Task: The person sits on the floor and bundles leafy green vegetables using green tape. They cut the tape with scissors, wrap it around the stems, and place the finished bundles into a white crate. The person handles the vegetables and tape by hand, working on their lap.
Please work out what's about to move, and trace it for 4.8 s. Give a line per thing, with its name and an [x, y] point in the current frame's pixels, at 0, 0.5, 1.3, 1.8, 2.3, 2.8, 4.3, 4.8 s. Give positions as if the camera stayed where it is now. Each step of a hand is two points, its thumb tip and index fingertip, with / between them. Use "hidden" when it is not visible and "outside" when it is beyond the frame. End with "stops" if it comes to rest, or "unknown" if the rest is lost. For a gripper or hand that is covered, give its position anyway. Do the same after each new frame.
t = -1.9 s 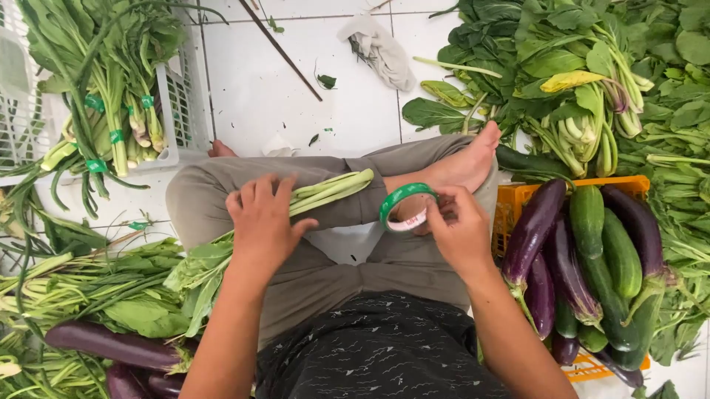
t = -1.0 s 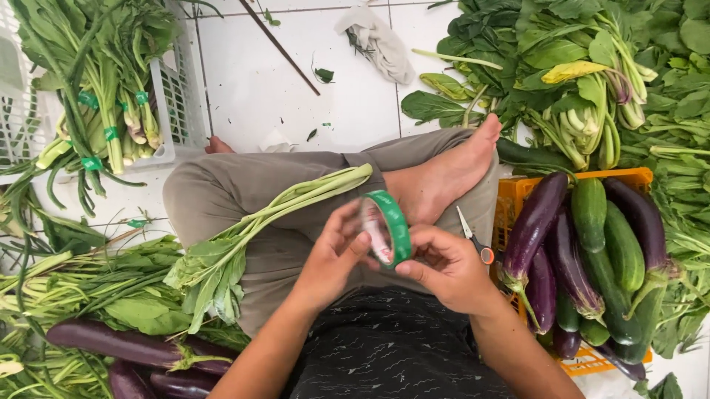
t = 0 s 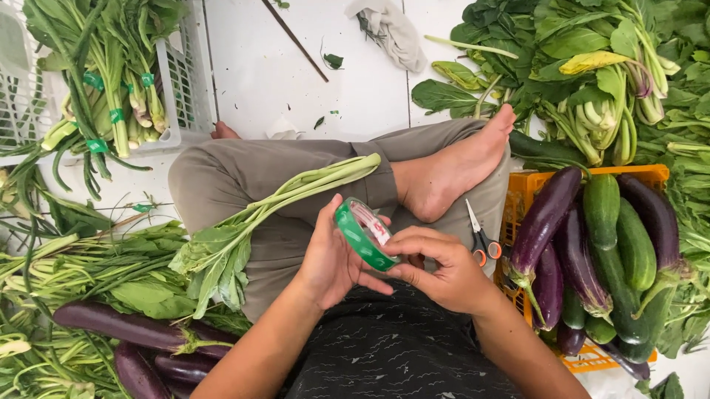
green tape roll: [367, 234] [382, 235] [391, 234] [391, 234] [391, 236] [391, 235] [412, 181] [418, 177]
left hand: [328, 194]/[387, 221] [388, 259]/[371, 197] [409, 313]/[369, 195] [401, 277]/[380, 196] [403, 267]/[378, 195] [403, 266]/[377, 203] [406, 164]/[396, 160] [424, 157]/[415, 152]
right hand: [390, 271]/[384, 251] [392, 276]/[393, 269] [390, 277]/[386, 273] [391, 271]/[379, 269] [402, 253]/[395, 277] [411, 243]/[389, 268] [413, 206]/[406, 196] [406, 205]/[411, 193]

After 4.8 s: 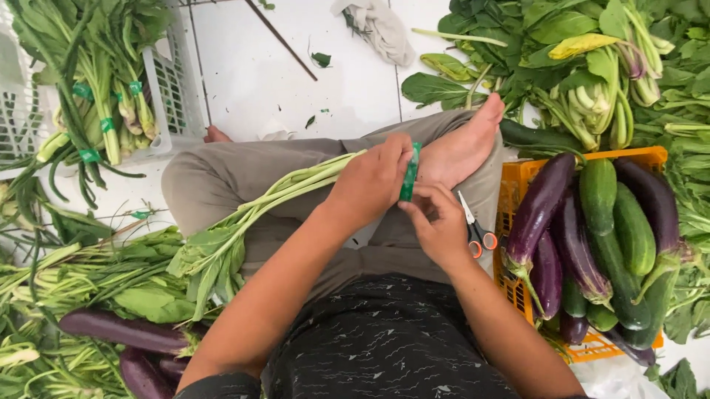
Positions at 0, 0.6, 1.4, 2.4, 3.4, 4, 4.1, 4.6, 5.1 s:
green tape roll: [408, 175] [411, 180] [415, 186] [417, 184] [447, 185] stops
orange and black scissors: [474, 228] [484, 230] [461, 196] [459, 195] [464, 242] stops
short strip of green tape: hidden hidden hidden [414, 147] [412, 197] [423, 214] [432, 214] [431, 211] [344, 197]
left hand: [412, 155]/[403, 150] [415, 166]/[407, 162] [426, 173]/[418, 174] [392, 142]/[398, 147] [395, 186]/[408, 191] [397, 210]/[410, 213] [404, 229]/[404, 206] [308, 197]/[287, 163] [304, 204]/[281, 186]
right hand: [399, 203]/[404, 191] [481, 246]/[483, 218] [476, 211]/[463, 184] [476, 203]/[459, 192] [468, 234]/[470, 222] [445, 214]/[443, 215] [456, 213]/[455, 214] [441, 216]/[445, 213] [353, 210]/[355, 205]

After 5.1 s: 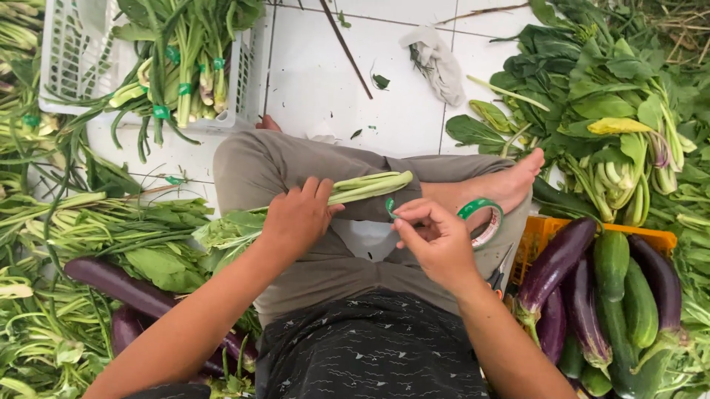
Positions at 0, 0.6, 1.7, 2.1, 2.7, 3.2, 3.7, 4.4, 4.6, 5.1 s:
slender bunch of leafy greens: [297, 206] [296, 212] [284, 213] [286, 224] [304, 227] [310, 233] [318, 237] [327, 247] [327, 261] [337, 274]
short strip of green tape: [390, 207] [333, 194] [313, 205] [312, 200] [333, 221] [335, 229] [339, 230] [340, 243] [337, 258] [349, 269]
left hand: [341, 206]/[323, 185] [328, 215]/[324, 197] [309, 216]/[303, 188] [304, 209]/[305, 199] [325, 232]/[327, 211] [327, 228]/[328, 222] [327, 228]/[330, 233] [335, 243]/[331, 234] [337, 257]/[345, 260] [348, 266]/[349, 286]
right hand: [397, 222]/[400, 218] [340, 202]/[334, 195] [316, 217]/[316, 214] [320, 215]/[313, 208] [358, 221]/[347, 193] [348, 237]/[342, 203] [361, 231]/[345, 215] [364, 235]/[345, 230] [367, 245]/[345, 247] [367, 250]/[362, 258]

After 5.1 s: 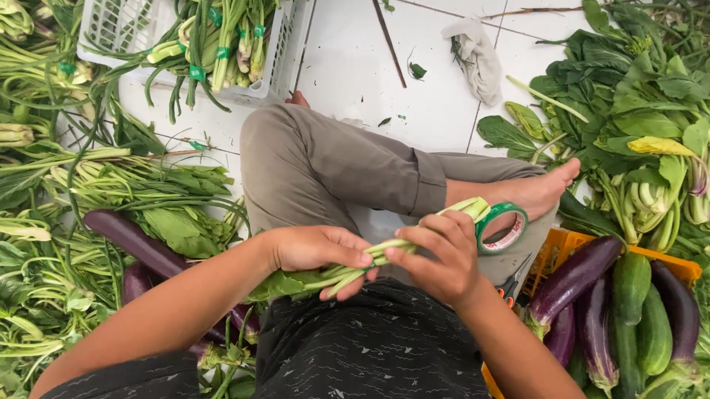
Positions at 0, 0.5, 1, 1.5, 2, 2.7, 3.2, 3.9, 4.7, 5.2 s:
slender bunch of leafy greens: [361, 264] [374, 266] [406, 168] [407, 191] [390, 177] outside outside stops
broad-leaved bunch of greens: [648, 180] [648, 180] [648, 180] [648, 180] [648, 180] [648, 180] [648, 180] [642, 195] outside outside
short strip of green tape: [368, 260] [392, 240] [416, 218] [414, 218] [392, 192] [316, 82] [265, 9] stops
left hand: [367, 257]/[365, 277] [366, 264]/[355, 283] [398, 247]/[403, 221] [410, 195]/[425, 216] [381, 176]/[399, 191] [226, 8]/[219, 12] [339, 77]/[343, 56] [377, 143]/[377, 139] [379, 146]/[377, 145] [380, 145]/[378, 146]
right hand: [393, 244]/[385, 251] [387, 278]/[387, 273] [428, 228]/[396, 217] [428, 222]/[405, 203] [457, 225]/[423, 220] [463, 267]/[430, 260] [456, 289]/[449, 277] [611, 228]/[647, 227] outside outside

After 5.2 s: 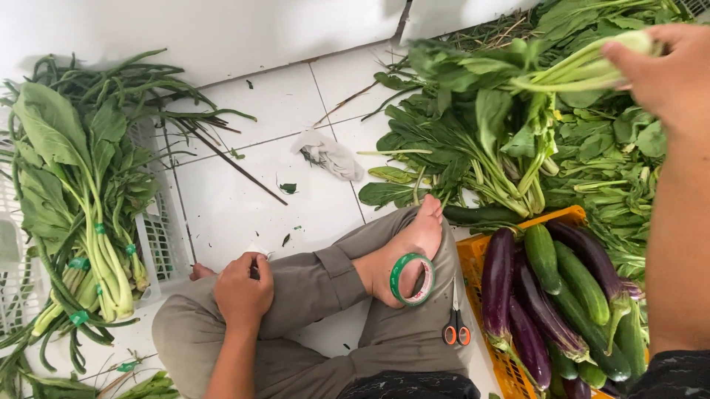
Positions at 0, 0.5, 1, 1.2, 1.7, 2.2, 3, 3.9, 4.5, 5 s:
green tape roll: [412, 278] [412, 278] [412, 278] [412, 278] [412, 278] [412, 278] [412, 278] [420, 251] [394, 271] [394, 280]
broad-leaved bunch of greens: [532, 75] [611, 49] [693, 21] [537, 89] [507, 120] [462, 61] [178, 374] [188, 338] stops
left hand: [259, 260]/[259, 261] [255, 258]/[260, 263] [257, 256]/[260, 261] [254, 257]/[258, 264] [254, 255]/[258, 262] [271, 259]/[265, 253] [153, 380]/[163, 323] outside [120, 359]/[71, 372] [139, 354]/[99, 361]

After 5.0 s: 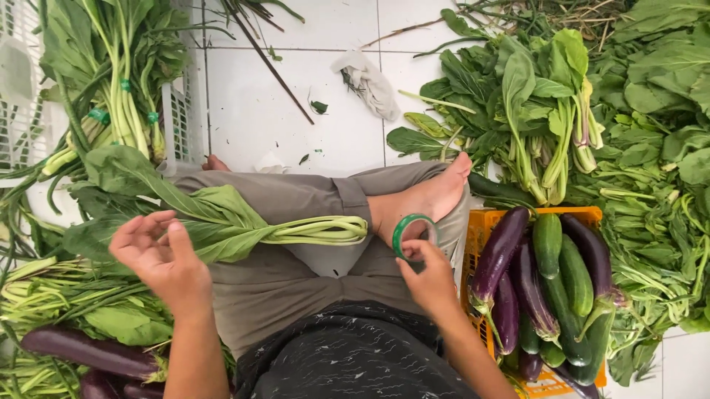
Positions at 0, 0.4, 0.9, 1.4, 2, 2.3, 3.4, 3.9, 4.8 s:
green tape roll: [415, 238] [375, 259] [383, 274] [371, 276] [362, 280] [385, 283] [366, 251] [372, 245] [363, 260]
left hand: [177, 228]/[143, 221] [369, 297]/[351, 211] [377, 293]/[363, 217] [371, 293]/[367, 229] [354, 300]/[363, 268] [351, 301]/[359, 291] [350, 270]/[355, 262] [364, 270]/[362, 246] [347, 275]/[357, 268]
right hand: [400, 263]/[403, 248] [390, 302]/[390, 282] [380, 321]/[383, 309] [373, 321]/[368, 312] [383, 308]/[374, 306] [397, 278]/[391, 244] [374, 294]/[369, 279] [376, 280]/[371, 271] [370, 291]/[367, 283]

